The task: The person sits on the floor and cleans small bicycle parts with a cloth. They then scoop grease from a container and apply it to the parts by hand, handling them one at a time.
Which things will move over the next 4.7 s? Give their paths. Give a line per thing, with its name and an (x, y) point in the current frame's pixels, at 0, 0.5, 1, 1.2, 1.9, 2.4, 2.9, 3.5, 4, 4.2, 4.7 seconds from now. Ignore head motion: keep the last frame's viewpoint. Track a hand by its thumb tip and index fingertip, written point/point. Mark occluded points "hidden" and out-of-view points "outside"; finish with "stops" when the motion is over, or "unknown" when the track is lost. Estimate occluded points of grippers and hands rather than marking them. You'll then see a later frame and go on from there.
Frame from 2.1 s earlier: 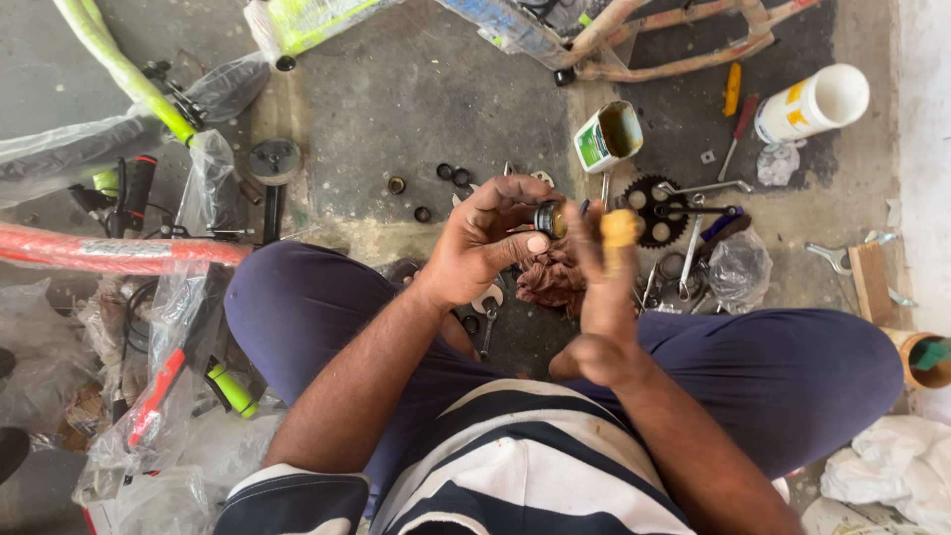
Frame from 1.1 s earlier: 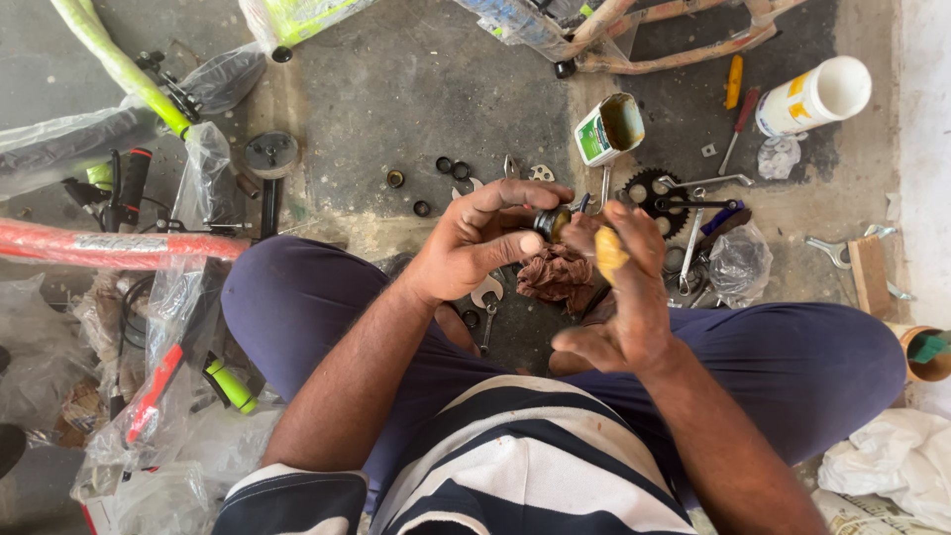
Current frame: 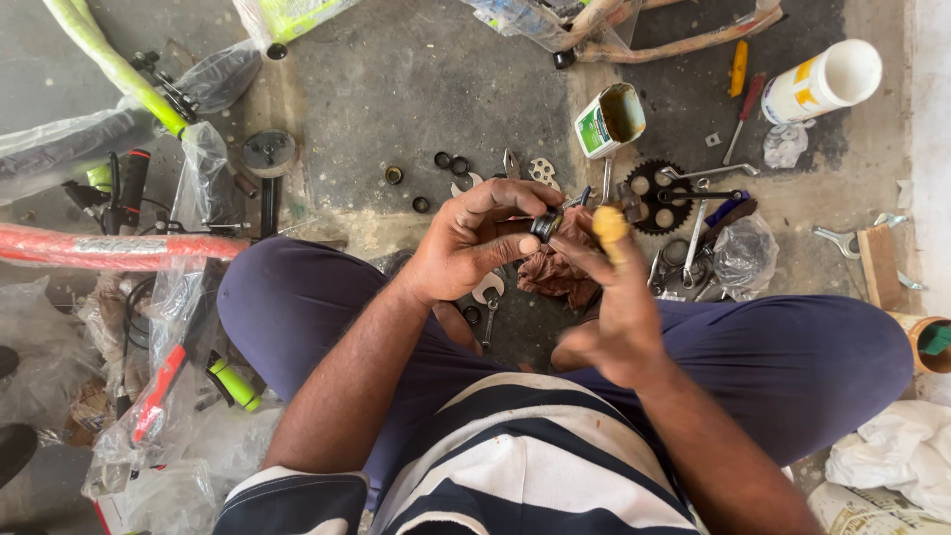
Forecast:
black metal bearing cup: (545, 224) (544, 221) (550, 218) (528, 193) (545, 237) (545, 236) (523, 204) (544, 238) (528, 220) (539, 231) (547, 235)
left hand: (530, 243)/(538, 212) (529, 244)/(530, 209) (549, 231)/(549, 190) (540, 217)/(537, 177) (549, 261)/(558, 212) (549, 260)/(555, 214) (529, 234)/(535, 193) (536, 262)/(558, 220) (530, 243)/(546, 202) (534, 249)/(547, 209) (544, 262)/(557, 225)
right hand: (577, 334)/(613, 215) (556, 341)/(618, 229) (570, 331)/(619, 225) (584, 329)/(624, 215) (594, 330)/(618, 210) (591, 331)/(599, 219) (552, 314)/(548, 268) (545, 351)/(523, 296) (548, 359)/(521, 312) (547, 363)/(520, 316) (558, 325)/(547, 296)

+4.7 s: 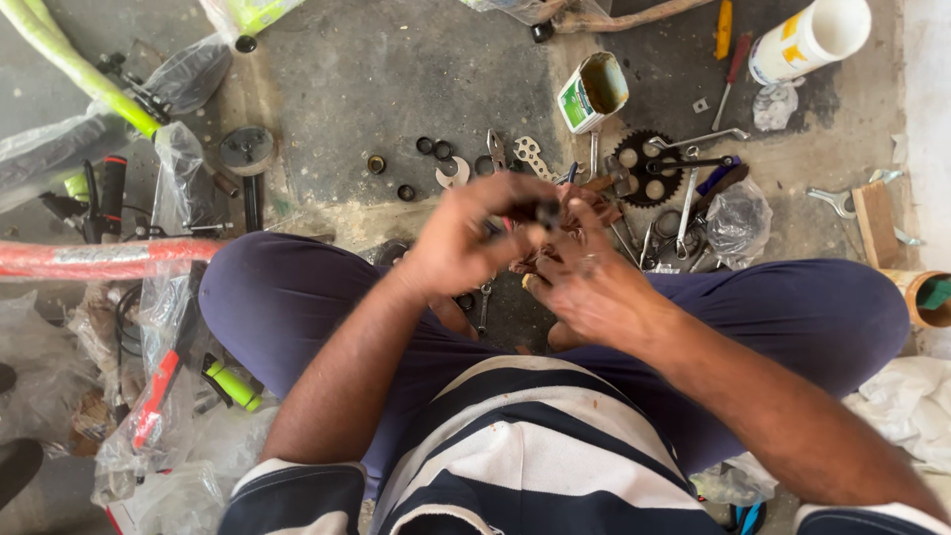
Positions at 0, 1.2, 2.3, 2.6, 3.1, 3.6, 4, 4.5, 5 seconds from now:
black metal bearing cup: (545, 213) (527, 190) (532, 197) (537, 202) (537, 212) (537, 210) (537, 210) (540, 213) (542, 221)
left hand: (543, 241)/(555, 202) (516, 201)/(534, 163) (516, 218)/(532, 168) (519, 220)/(538, 172) (517, 221)/(540, 178) (516, 222)/(544, 180) (517, 225)/(539, 184) (520, 227)/(540, 187) (519, 235)/(546, 203)
right hand: (560, 306)/(548, 277) (562, 320)/(537, 260) (630, 325)/(621, 189) (661, 328)/(635, 189) (663, 300)/(583, 228) (576, 337)/(599, 226) (546, 343)/(580, 210) (551, 289)/(565, 219) (546, 319)/(587, 222)

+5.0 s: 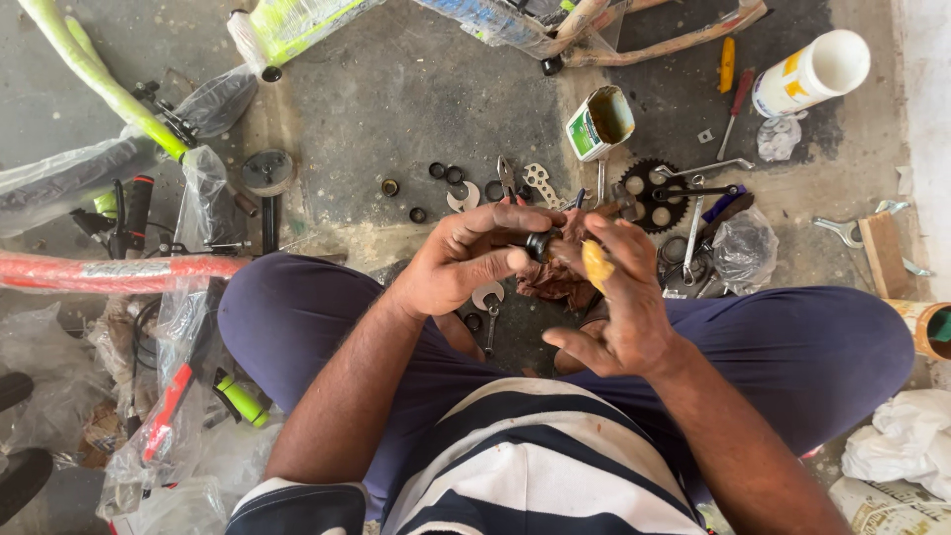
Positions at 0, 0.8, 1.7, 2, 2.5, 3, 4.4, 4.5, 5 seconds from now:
black metal bearing cup: (541, 244) (544, 239) (530, 212) (527, 216) (532, 222) (538, 236) hidden hidden (421, 184)
black metal bearing cup: (437, 169) (437, 169) (437, 169) (437, 169) (437, 169) (437, 169) (437, 169) (429, 159) (558, 145)
left hand: (520, 257)/(544, 226) (524, 260)/(531, 246) (533, 241)/(533, 199) (535, 236)/(530, 201) (529, 244)/(526, 208) (538, 258)/(539, 208) (444, 170)/(436, 160) (436, 166)/(431, 150) (558, 149)/(553, 141)
right hand: (547, 338)/(584, 244) (531, 324)/(571, 243) (557, 330)/(599, 230) (555, 342)/(570, 235) (692, 296)/(601, 204) (697, 342)/(674, 219) (912, 113)/(791, 80) (937, 115)/(788, 77) (926, 168)/(785, 76)

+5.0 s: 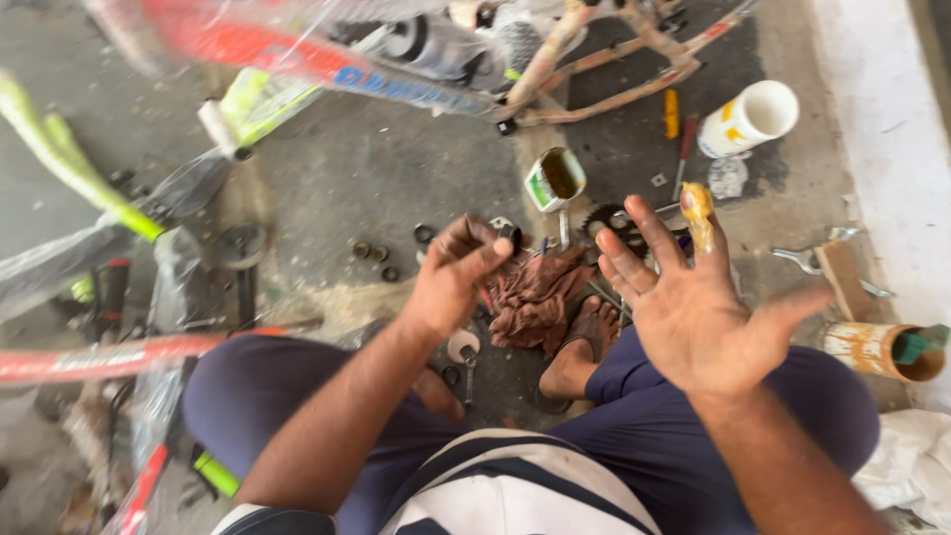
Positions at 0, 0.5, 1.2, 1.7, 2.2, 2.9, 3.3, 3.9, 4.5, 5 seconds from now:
black metal bearing cup: (508, 238) (519, 294) (504, 285) (524, 296) (532, 312) (528, 324) (529, 337) (526, 324) (519, 324) (517, 317)
left hand: (506, 246)/(502, 236) (513, 317)/(515, 278) (497, 307)/(496, 272) (521, 318)/(522, 286) (520, 333)/(526, 296) (514, 341)/(539, 302) (518, 356)/(536, 319) (515, 345)/(525, 322) (504, 342)/(511, 315) (506, 341)/(508, 306)
right hand: (851, 282)/(709, 187) (663, 428)/(612, 281) (727, 446)/(648, 270) (697, 479)/(648, 291) (646, 421)/(594, 282) (547, 460)/(590, 350) (552, 453)/(584, 319) (535, 422)/(578, 309) (522, 424)/(574, 325) (562, 423)/(596, 300)

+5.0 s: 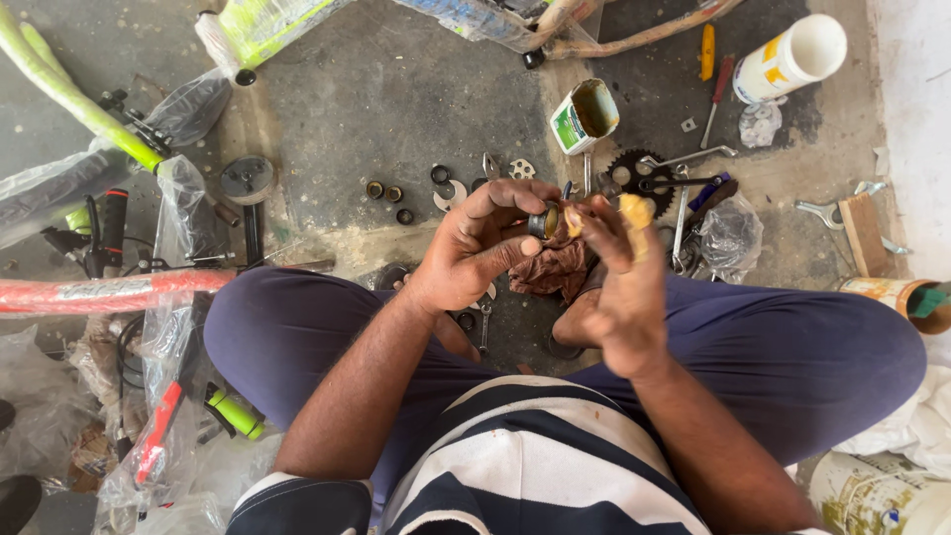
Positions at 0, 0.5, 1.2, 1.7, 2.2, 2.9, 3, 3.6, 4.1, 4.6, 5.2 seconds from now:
left hand: (533, 245)/(537, 207) (534, 249)/(541, 227) (532, 246)/(540, 210) (533, 244)/(533, 208) (532, 241)/(534, 215) (528, 239)/(529, 200) (534, 241)/(535, 202) (530, 239)/(527, 204) (531, 238)/(537, 214) (529, 241)/(530, 205) (532, 241)/(533, 204)
right hand: (593, 319)/(631, 200) (551, 323)/(614, 211) (530, 314)/(588, 219) (542, 323)/(609, 210) (576, 310)/(617, 212) (578, 307)/(623, 211) (556, 325)/(614, 222) (612, 316)/(624, 209) (548, 328)/(594, 208) (560, 323)/(605, 221) (703, 300)/(605, 218)

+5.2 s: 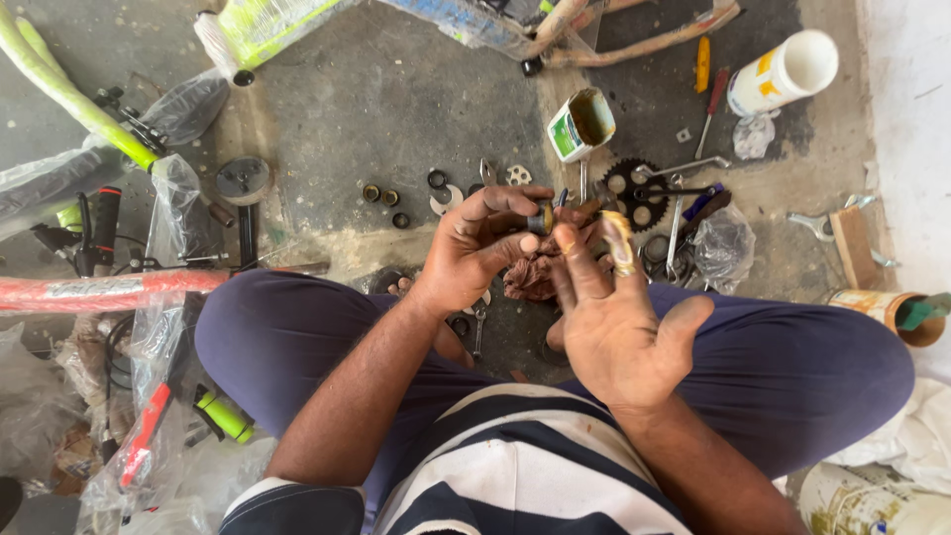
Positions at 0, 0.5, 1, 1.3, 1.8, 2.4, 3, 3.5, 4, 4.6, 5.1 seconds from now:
black metal bearing cup: (541, 220) (473, 240) (446, 233) (466, 239) (484, 225) (477, 231) (427, 111) (400, 145) (422, 130) stops
reddish-brown cloth rag: (535, 272) (535, 272) (535, 272) (535, 272) (535, 272) (535, 272) (535, 272) (535, 272) (572, 251) (568, 330) (572, 278)
left hand: (532, 245)/(534, 209) (508, 204)/(542, 204) (511, 209)/(536, 208) (523, 219)/(545, 216) (500, 201)/(524, 212) (505, 201)/(510, 223) (464, 139)/(435, 111) (392, 192)/(386, 174) (550, 277)/(557, 236) (583, 332)/(569, 319) (547, 286)/(571, 255)
right hand: (700, 306)/(604, 224) (557, 352)/(606, 224) (605, 299)/(592, 206) (574, 295)/(595, 202) (506, 324)/(546, 241) (615, 296)/(574, 221) (628, 233)/(678, 151) (594, 234)/(638, 162) (694, 193)/(695, 151) (732, 186)/(746, 151) (697, 190)/(732, 152)

